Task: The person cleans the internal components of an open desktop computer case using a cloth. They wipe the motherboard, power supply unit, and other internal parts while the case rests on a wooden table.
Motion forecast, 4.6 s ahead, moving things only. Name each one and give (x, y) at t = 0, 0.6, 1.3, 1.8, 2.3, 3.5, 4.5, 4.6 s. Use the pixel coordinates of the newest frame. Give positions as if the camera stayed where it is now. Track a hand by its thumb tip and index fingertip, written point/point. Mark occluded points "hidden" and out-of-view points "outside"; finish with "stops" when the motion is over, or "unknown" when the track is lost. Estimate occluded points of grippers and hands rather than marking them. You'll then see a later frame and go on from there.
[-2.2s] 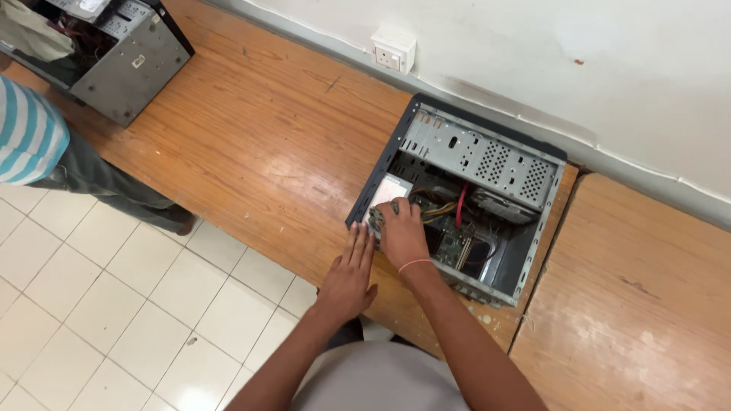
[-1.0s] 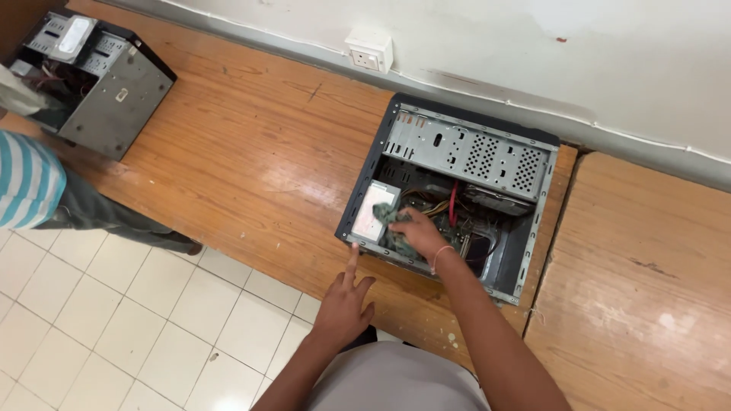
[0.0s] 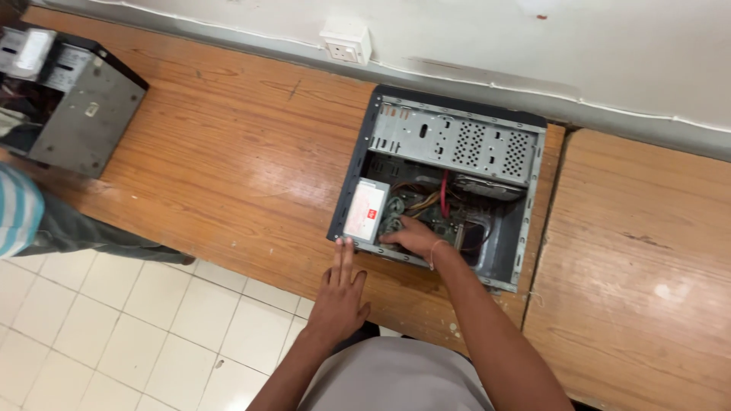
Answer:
grey-green cleaning cloth: (394, 217) (397, 204) (399, 210) (399, 221) (397, 225) (381, 192) (398, 230) (418, 238)
right hand: (381, 236)/(383, 222) (397, 198)/(397, 186) (397, 207)/(400, 195) (389, 234)/(393, 208) (390, 238)/(397, 210) (371, 213)/(386, 191) (394, 237)/(411, 215) (418, 240)/(436, 221)

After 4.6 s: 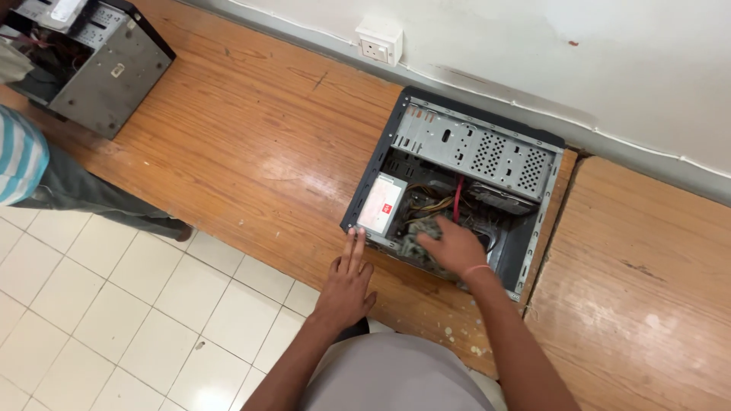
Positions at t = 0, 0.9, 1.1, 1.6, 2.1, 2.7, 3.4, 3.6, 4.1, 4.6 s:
grey-green cleaning cloth: (420, 239) (409, 235) (438, 248) (452, 265) (420, 246) (484, 270) (437, 250) (399, 234) (379, 231) (396, 238)
left hand: (374, 293)/(364, 267) (373, 292)/(367, 265) (373, 290)/(366, 266) (378, 292)/(368, 267) (381, 289)/(370, 266) (383, 286)/(372, 263) (365, 270)/(364, 262) (359, 258)/(359, 249) (356, 248)/(355, 237) (361, 247)/(355, 241)
right hand: (421, 240)/(439, 225) (402, 232)/(410, 226) (429, 241)/(431, 240) (434, 247)/(438, 249) (408, 244)/(422, 243) (476, 251)/(483, 262) (434, 231)/(439, 237) (393, 220)/(400, 228) (378, 217)/(384, 227) (392, 224)/(399, 232)

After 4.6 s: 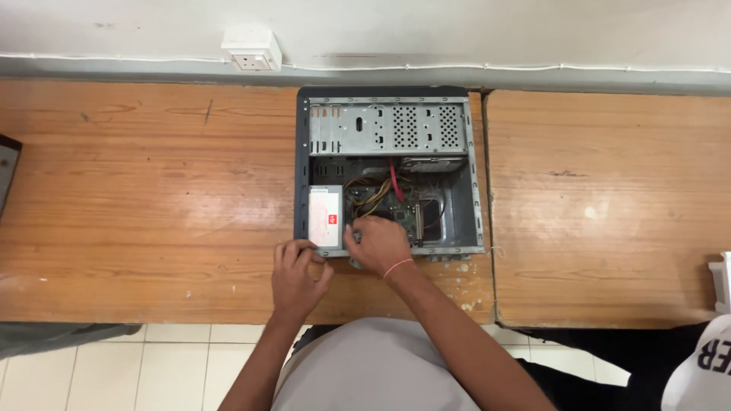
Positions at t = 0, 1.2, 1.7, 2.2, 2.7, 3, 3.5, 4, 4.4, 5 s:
grey-green cleaning cloth: (356, 241) (450, 244) (469, 185) (470, 153) (466, 175) (470, 185) (462, 174) (453, 146) (458, 188) (450, 165)
left hand: (327, 265)/(318, 263) (331, 265)/(326, 265) (330, 264)/(327, 264) (325, 263)/(322, 260) (318, 251)/(315, 249) (315, 249)/(310, 250) (317, 256)/(315, 253) (320, 260)/(320, 254) (323, 258)/(319, 250) (325, 265)/(320, 261)
right hand: (347, 230)/(356, 234) (441, 227)/(452, 236) (462, 171)/(472, 179) (451, 148)/(482, 142) (454, 185)/(483, 178) (457, 192)/(484, 191) (461, 181)/(476, 167) (444, 156)/(470, 140) (446, 197)/(472, 183) (433, 172)/(461, 156)

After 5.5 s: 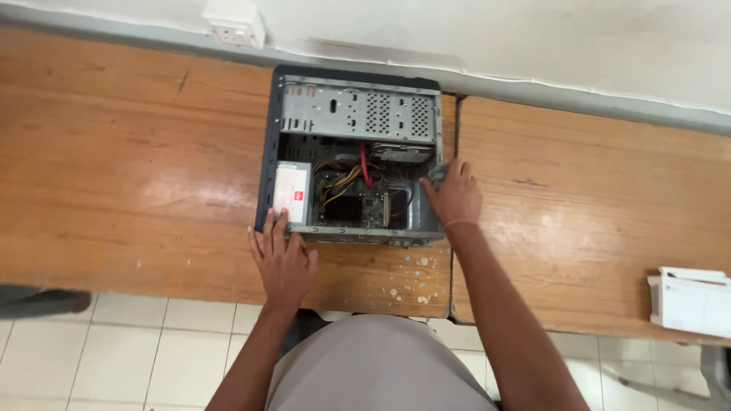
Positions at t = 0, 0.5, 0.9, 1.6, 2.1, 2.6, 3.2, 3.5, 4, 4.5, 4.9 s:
grey-green cleaning cloth: (437, 176) (447, 204) (433, 207) (436, 182) (430, 192) (432, 184) (432, 179) (427, 183) (431, 207) (435, 178) (432, 178)
left hand: (307, 247)/(301, 246) (362, 223)/(358, 201) (433, 220)/(422, 179) (438, 197)/(427, 172) (435, 216)/(430, 199) (435, 214)/(433, 183) (436, 193)/(434, 174) (435, 193)/(432, 179) (438, 227)/(439, 212) (443, 203)/(441, 176) (438, 194)/(439, 175)
right hand: (421, 179)/(457, 164) (431, 214)/(455, 188) (457, 186)/(467, 174) (471, 209)/(451, 216) (464, 194)/(453, 210) (466, 185)/(454, 203) (470, 188)/(459, 207) (471, 187)/(460, 208) (470, 187)/(458, 209) (477, 185)/(461, 204) (477, 183)/(461, 204)

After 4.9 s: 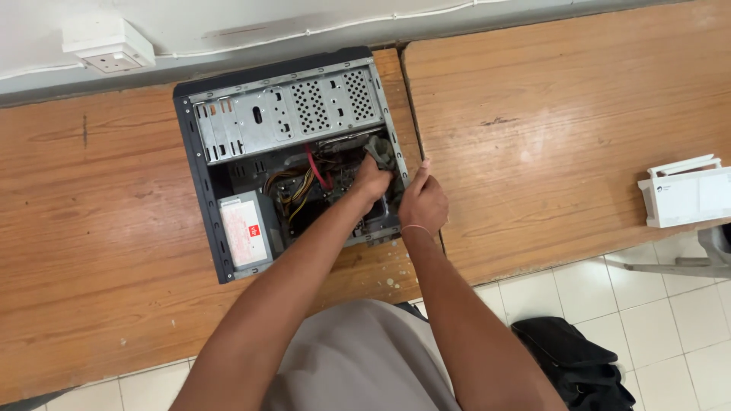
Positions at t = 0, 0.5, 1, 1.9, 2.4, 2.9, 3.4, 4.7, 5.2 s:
grey-green cleaning cloth: (382, 154) (391, 190) (383, 193) (381, 173) (383, 204) (393, 196) (376, 154) (377, 162) (382, 207)
left hand: (392, 172)/(389, 148) (403, 213)/(403, 202) (394, 226)/(399, 199) (396, 201)/(384, 178) (385, 190)/(390, 188) (393, 206)/(398, 193) (381, 152)/(369, 145) (385, 168)/(379, 155) (384, 223)/(384, 204)

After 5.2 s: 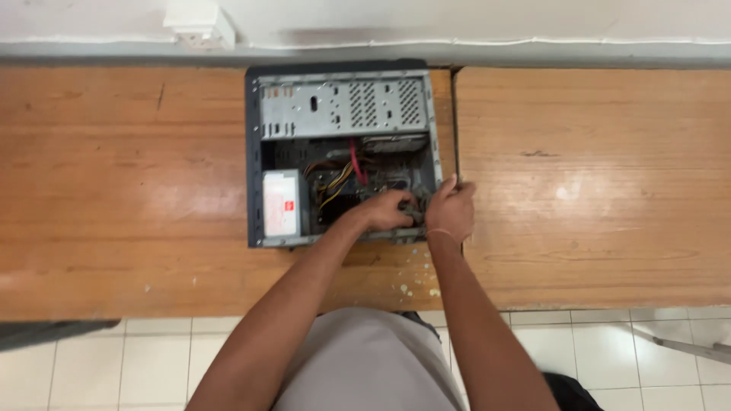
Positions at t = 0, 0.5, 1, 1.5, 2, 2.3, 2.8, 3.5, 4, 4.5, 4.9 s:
grey-green cleaning cloth: (412, 209) (360, 207) (319, 219) (310, 202) (308, 218) (304, 200) (303, 193) (325, 220) (364, 219) (314, 223) (332, 224)
left hand: (411, 224)/(414, 207) (368, 212)/(358, 171) (248, 178)/(209, 170) (256, 179)/(227, 174) (256, 180)/(228, 174) (254, 181)/(225, 177) (255, 180)/(226, 176) (256, 180)/(229, 176) stops
right hand: (451, 175)/(454, 189) (356, 197)/(363, 191) (326, 232)/(311, 216) (301, 205)/(313, 185) (303, 218)/(307, 206) (301, 204)/(299, 185) (299, 199)/(304, 179) (342, 233)/(326, 216) (382, 225)/(365, 216) (305, 232)/(306, 214) (335, 228)/(345, 209)

